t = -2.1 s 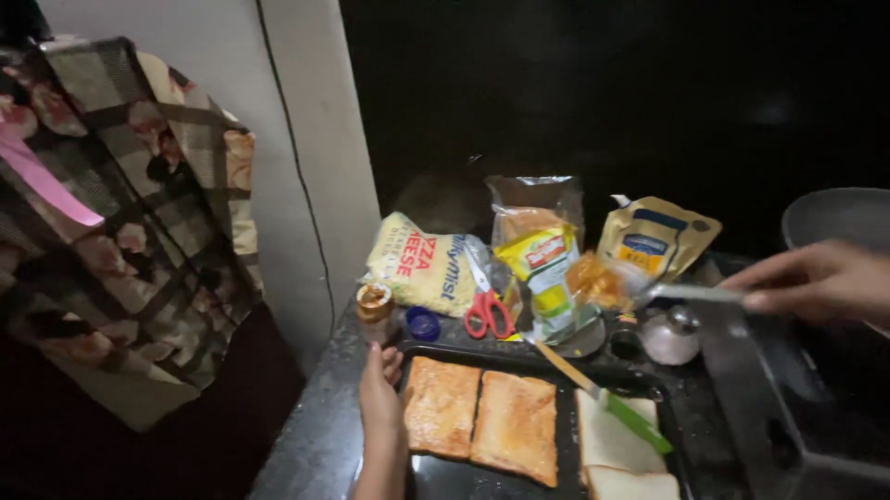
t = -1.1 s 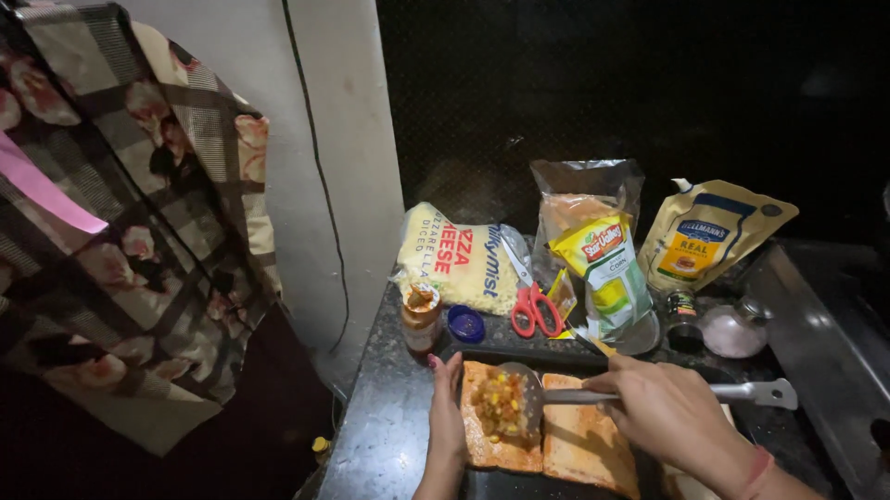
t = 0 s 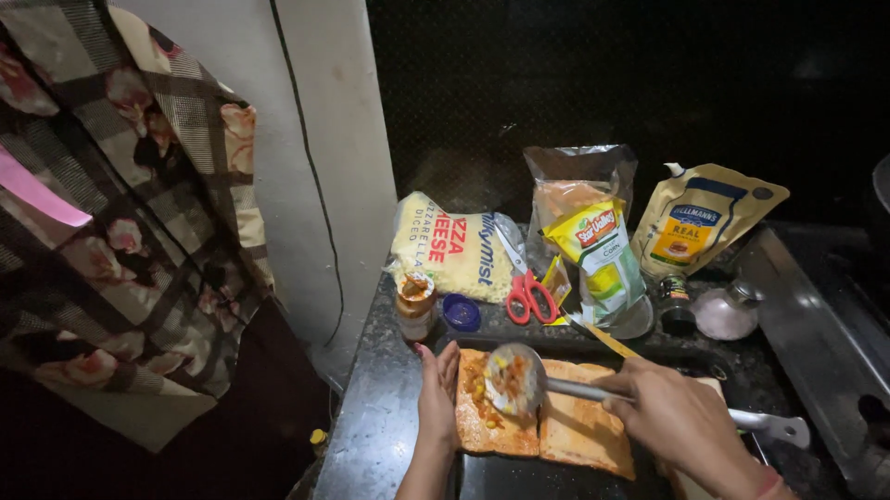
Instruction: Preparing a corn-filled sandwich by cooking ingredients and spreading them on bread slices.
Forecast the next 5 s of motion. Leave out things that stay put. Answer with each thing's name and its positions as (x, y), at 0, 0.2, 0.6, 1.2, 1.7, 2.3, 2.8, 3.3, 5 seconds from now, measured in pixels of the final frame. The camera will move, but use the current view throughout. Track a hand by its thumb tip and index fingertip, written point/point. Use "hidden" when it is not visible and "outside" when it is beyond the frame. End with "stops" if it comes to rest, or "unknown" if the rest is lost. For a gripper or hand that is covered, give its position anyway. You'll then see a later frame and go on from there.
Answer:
metal slotted spoon: (584, 392) (588, 387) (579, 395) (584, 379) (626, 378) outside outside outside outside
left hand: (417, 352)/(454, 345) (416, 354)/(455, 345) (416, 355)/(455, 347) (414, 354)/(454, 342) (451, 316)/(493, 295) (763, 210)/(782, 199) (817, 214)/(813, 208) (791, 231)/(787, 221) (722, 241)/(734, 234)
right hand: (609, 405)/(602, 384) (610, 403)/(608, 388) (608, 413)/(593, 389) (625, 409)/(607, 381) (684, 404)/(674, 394) outside outside outside outside

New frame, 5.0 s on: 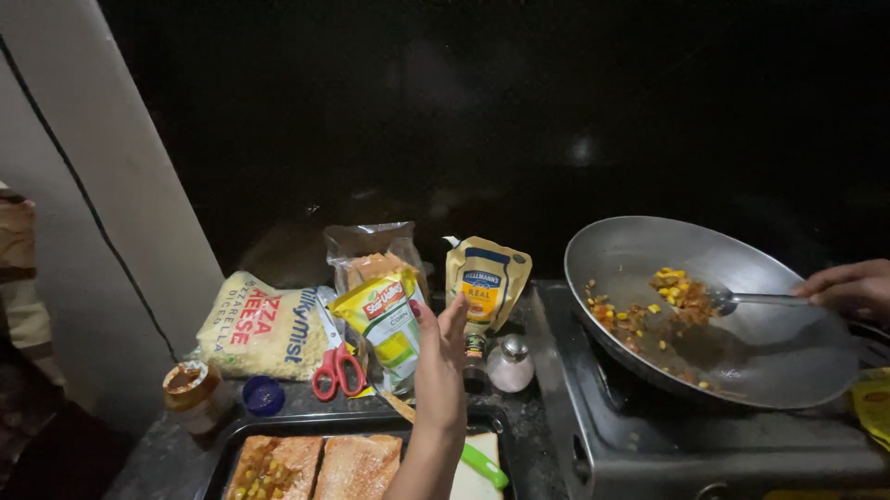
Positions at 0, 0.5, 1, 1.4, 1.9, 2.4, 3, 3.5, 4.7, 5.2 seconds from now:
metal slotted spoon: (768, 299) (662, 333) (540, 373) (429, 409) (365, 435) (358, 439) (344, 425) (345, 441) (333, 423) (340, 419)
left hand: (413, 314)/(462, 299) (354, 321)/(412, 306) (244, 360)/(310, 335) (208, 423)/(268, 401) (221, 428)/(275, 410) (228, 429)/(277, 412) (219, 433)/(275, 415) stops

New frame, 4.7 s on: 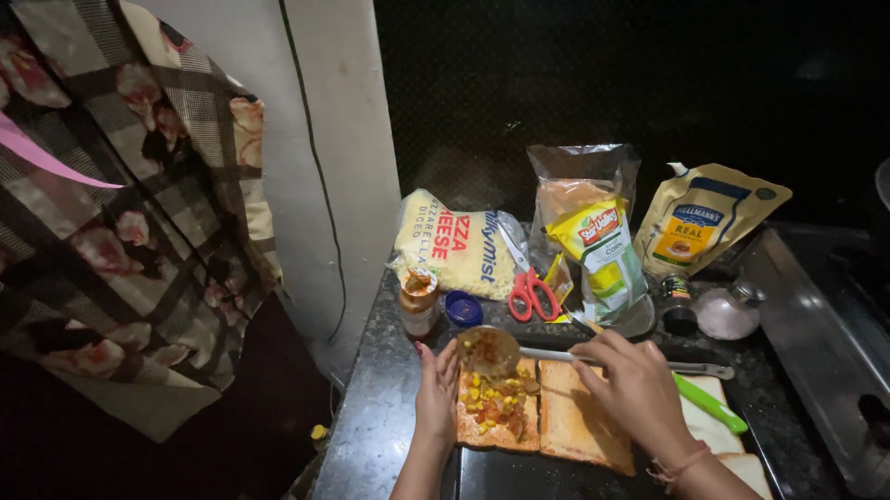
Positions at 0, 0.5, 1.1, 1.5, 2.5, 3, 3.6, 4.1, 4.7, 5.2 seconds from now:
metal slotted spoon: (559, 356) (560, 353) (562, 360) (560, 386) (583, 407) (586, 370) (596, 357) (612, 366) (605, 387) (598, 399)
right hand: (576, 367)/(577, 356) (575, 362)/(576, 351) (579, 373)/(580, 360) (577, 394)/(583, 383) (610, 419)/(613, 403) (606, 385)/(610, 375) (618, 370)/(625, 363) (635, 382)/(644, 370) (626, 401)/(637, 392) (623, 414)/(632, 405)

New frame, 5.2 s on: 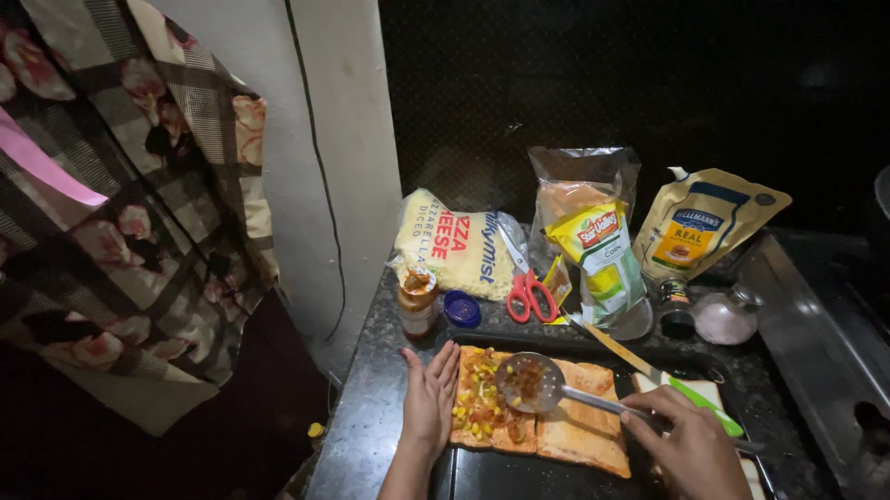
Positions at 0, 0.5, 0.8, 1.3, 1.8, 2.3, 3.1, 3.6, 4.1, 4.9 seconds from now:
metal slotted spoon: (595, 401) (583, 408) (575, 410) (575, 378) (558, 360) (562, 373) (555, 356) (555, 354) (579, 353) (564, 387)
right hand: (620, 416)/(629, 407) (608, 420)/(615, 409) (602, 419)/(607, 403) (595, 394)/(605, 384) (575, 371)/(579, 358) (585, 382)/(588, 369) (576, 366)/(579, 355) (573, 365)/(579, 356) (602, 365)/(606, 354) (586, 395)/(594, 387)

